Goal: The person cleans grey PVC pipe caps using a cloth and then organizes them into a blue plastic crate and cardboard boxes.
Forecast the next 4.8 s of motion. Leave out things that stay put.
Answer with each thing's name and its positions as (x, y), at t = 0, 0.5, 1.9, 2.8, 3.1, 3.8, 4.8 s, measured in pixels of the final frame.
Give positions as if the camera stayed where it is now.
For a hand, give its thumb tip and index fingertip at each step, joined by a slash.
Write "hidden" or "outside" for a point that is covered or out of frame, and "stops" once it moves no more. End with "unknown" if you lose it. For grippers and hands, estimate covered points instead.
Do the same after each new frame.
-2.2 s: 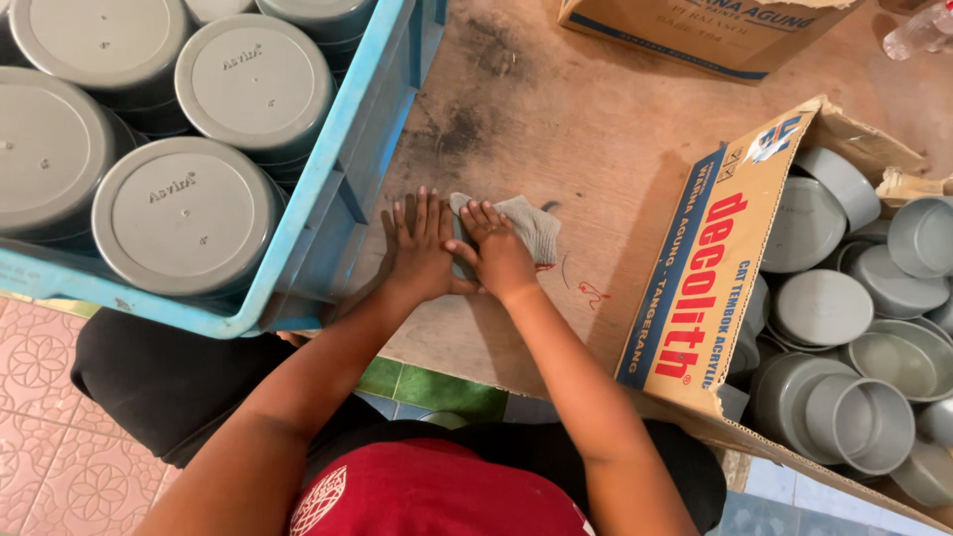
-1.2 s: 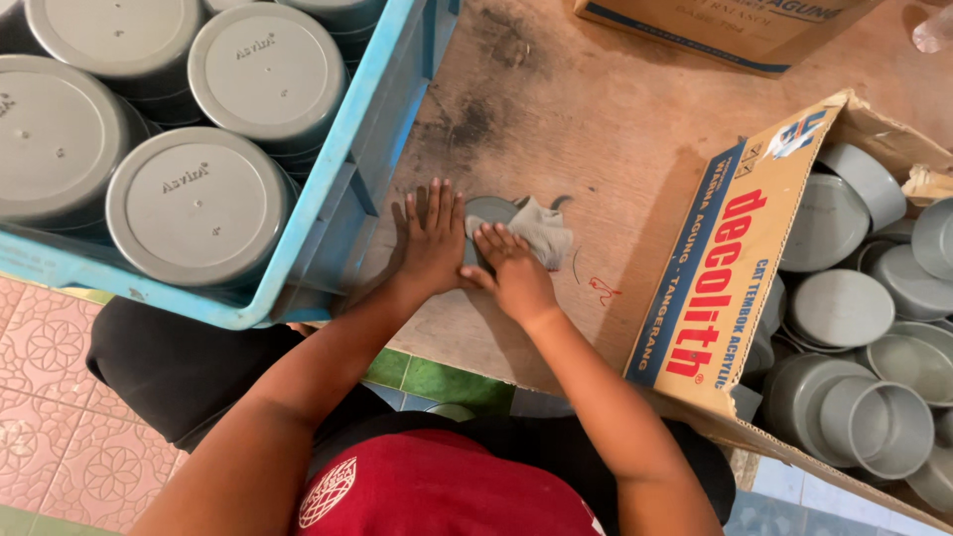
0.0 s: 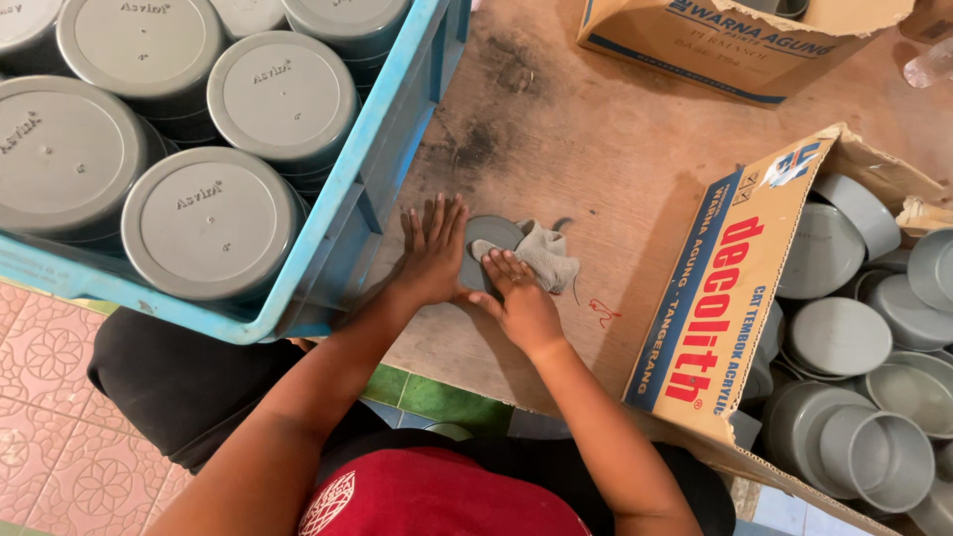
grey cloth glove rag: (542, 258) (535, 254) (550, 250) (542, 240) (537, 281) (556, 262) (570, 263)
left hand: (487, 306)/(464, 210) (468, 293)/(470, 205) (487, 313)/(475, 221) (496, 315)/(476, 215) (484, 326)/(483, 214) (496, 312)/(474, 216) (476, 318)/(478, 218)
right hand: (471, 296)/(484, 257) (458, 293)/(468, 252) (469, 261)/(489, 225) (487, 266)/(495, 230) (463, 348)/(474, 297) (482, 272)/(498, 232) (481, 312)/(502, 221)

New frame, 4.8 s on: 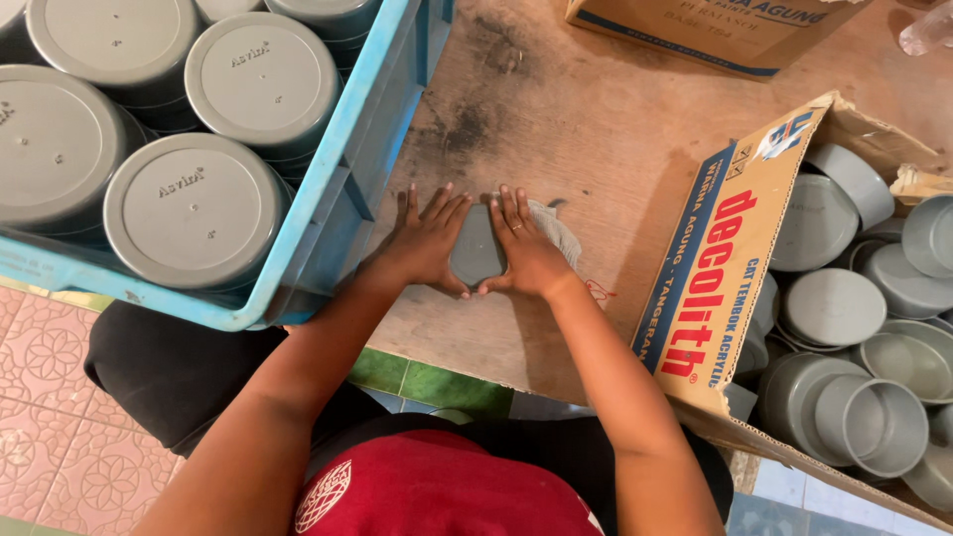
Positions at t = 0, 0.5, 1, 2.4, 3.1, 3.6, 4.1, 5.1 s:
small grey PVC pipe cap: (476, 244) (481, 226) (493, 226) (481, 251) (479, 249) (474, 247) stops
grey cloth glove rag: (555, 235) (555, 235) (555, 235) (555, 235) (555, 224) (524, 237) (509, 236) (514, 233)
left hand: (470, 302)/(469, 200) (468, 275)/(484, 182) (483, 284)/(493, 188) (474, 306)/(475, 239) (480, 305)/(466, 212) (480, 302)/(463, 209) (462, 293)/(467, 208) (473, 303)/(460, 202)
right hand: (475, 296)/(493, 203) (477, 278)/(493, 190) (539, 184)/(521, 178) (478, 302)/(474, 263) (534, 235)/(517, 221) (466, 267)/(470, 237) (438, 283)/(458, 252) (457, 277)/(461, 248)

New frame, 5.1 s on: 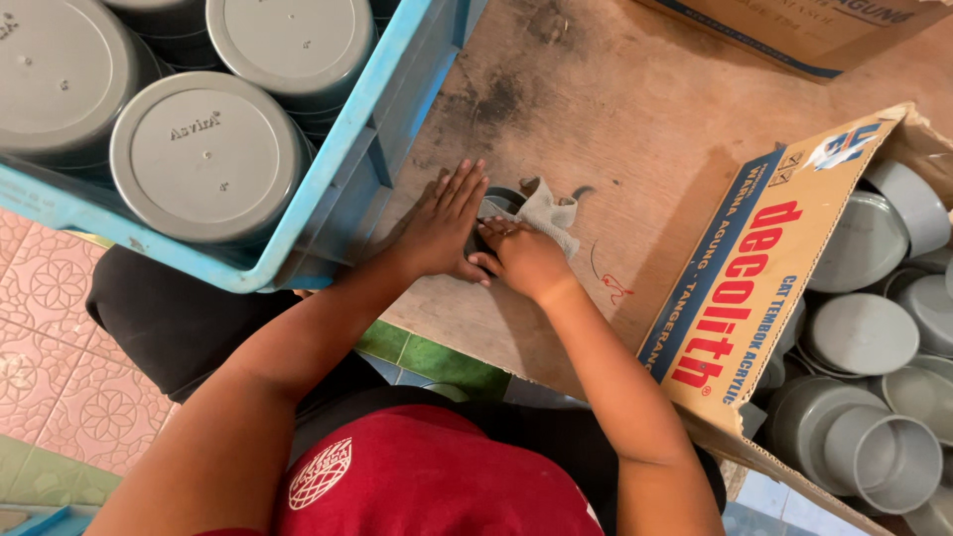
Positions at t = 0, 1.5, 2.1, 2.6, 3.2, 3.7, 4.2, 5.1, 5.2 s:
small grey PVC pipe cap: (493, 225) (492, 219) (494, 219) (498, 219) (492, 219) (497, 217) (494, 222) (497, 202) (502, 203)
grey cloth glove rag: (546, 220) (536, 218) (532, 212) (538, 220) (538, 209) (546, 213) (533, 214) (538, 197) (539, 198)
left hand: (488, 286)/(488, 178) (485, 277)/(485, 179) (468, 266)/(501, 174) (488, 266)/(504, 172) (513, 286)/(479, 190) (488, 279)/(506, 175) (479, 266)/(504, 172) (479, 265)/(484, 160) (483, 250)/(504, 160)
right hand: (474, 256)/(482, 227) (449, 251)/(476, 221) (457, 247)/(475, 252) (458, 255)/(482, 236) (468, 223)/(485, 210) (462, 224)/(499, 203) (452, 278)/(474, 243) (467, 233)/(482, 212) (463, 235)/(484, 219)

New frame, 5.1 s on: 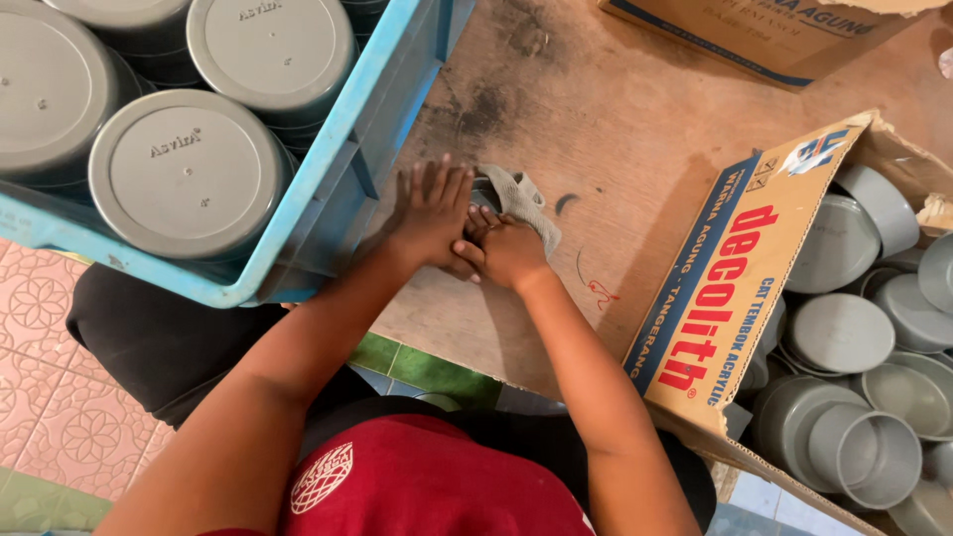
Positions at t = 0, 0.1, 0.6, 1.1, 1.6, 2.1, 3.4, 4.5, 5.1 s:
left hand: (467, 275)/(469, 172) (469, 260)/(488, 171) (475, 248)/(474, 170) (477, 223)/(447, 179) (471, 227)/(482, 166) (463, 242)/(462, 172) (459, 235)/(471, 164) (484, 260)/(447, 177) (469, 256)/(451, 166)
right hand: (454, 243)/(468, 223) (450, 246)/(471, 230) (445, 224)/(486, 201) (452, 224)/(476, 207) (444, 246)/(464, 226) (443, 238)/(467, 216) (438, 228)/(483, 199) (445, 220)/(460, 189) (449, 245)/(478, 201)

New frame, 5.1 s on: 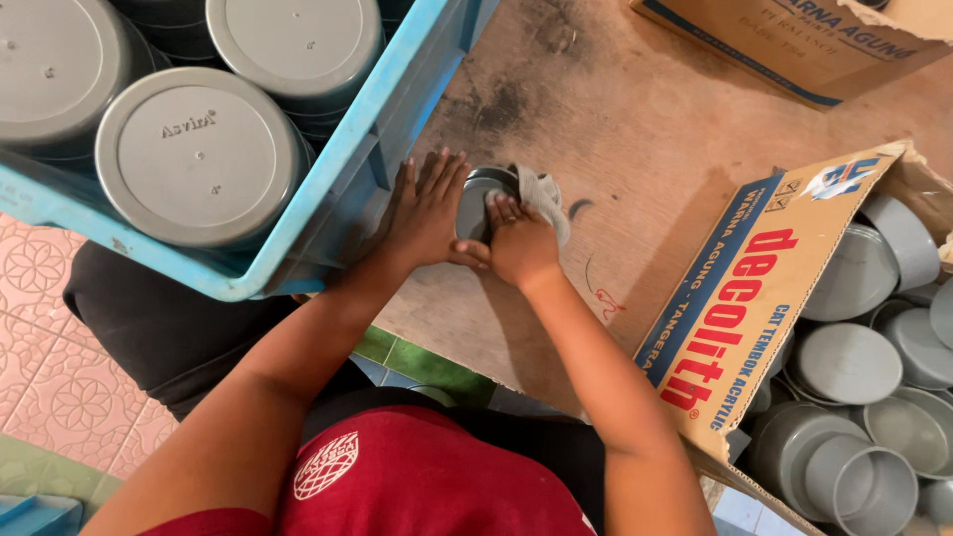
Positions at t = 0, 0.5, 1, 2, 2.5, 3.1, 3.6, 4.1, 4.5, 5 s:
left hand: (477, 257)/(466, 164) (474, 256)/(464, 166) (462, 234)/(464, 166) (471, 263)/(467, 167) (479, 264)/(467, 166) (466, 252)/(466, 164) (475, 260)/(466, 165) (488, 251)/(468, 163) (492, 268)/(468, 164) (468, 232)/(468, 165)
right hand: (458, 244)/(490, 201) (446, 230)/(469, 190) (442, 236)/(472, 215) (475, 241)/(494, 219) (468, 237)/(494, 210) (455, 245)/(481, 226) (462, 261)/(488, 222) (455, 260)/(498, 255) (454, 225)/(486, 188) (442, 247)/(460, 228)

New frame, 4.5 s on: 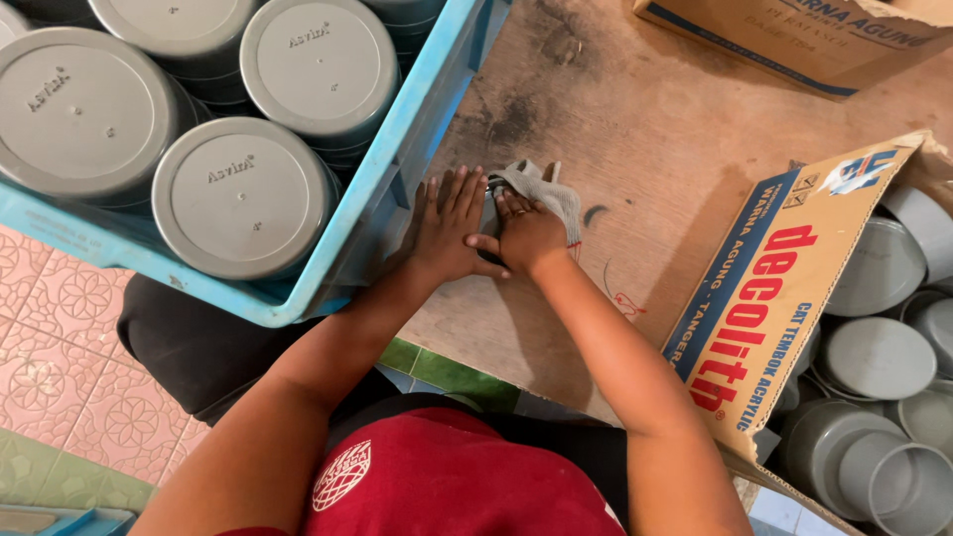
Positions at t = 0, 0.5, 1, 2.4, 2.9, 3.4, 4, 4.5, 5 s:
small grey PVC pipe cap: (497, 216) (498, 216) (502, 216) (508, 222) (501, 218) (506, 217) (516, 204) (524, 224) (506, 223)
grey cloth glove rag: (546, 201) (544, 211) (552, 206) (578, 203) stops
left hand: (512, 277)/(483, 177) (486, 243)/(484, 178) (494, 267)/(484, 178) (514, 275)/(485, 178) (501, 275)/(482, 175) (499, 272)/(483, 168) (487, 253)/(504, 162) (504, 281)/(523, 196) (504, 237)/(477, 162)
right hand: (472, 237)/(502, 199) (463, 260)/(479, 239) (467, 244)/(487, 201) (526, 246)/(555, 195) (499, 278)/(514, 175) (516, 283)/(522, 174) (527, 217)/(566, 152) (526, 171)/(522, 173) (501, 233)/(521, 185)

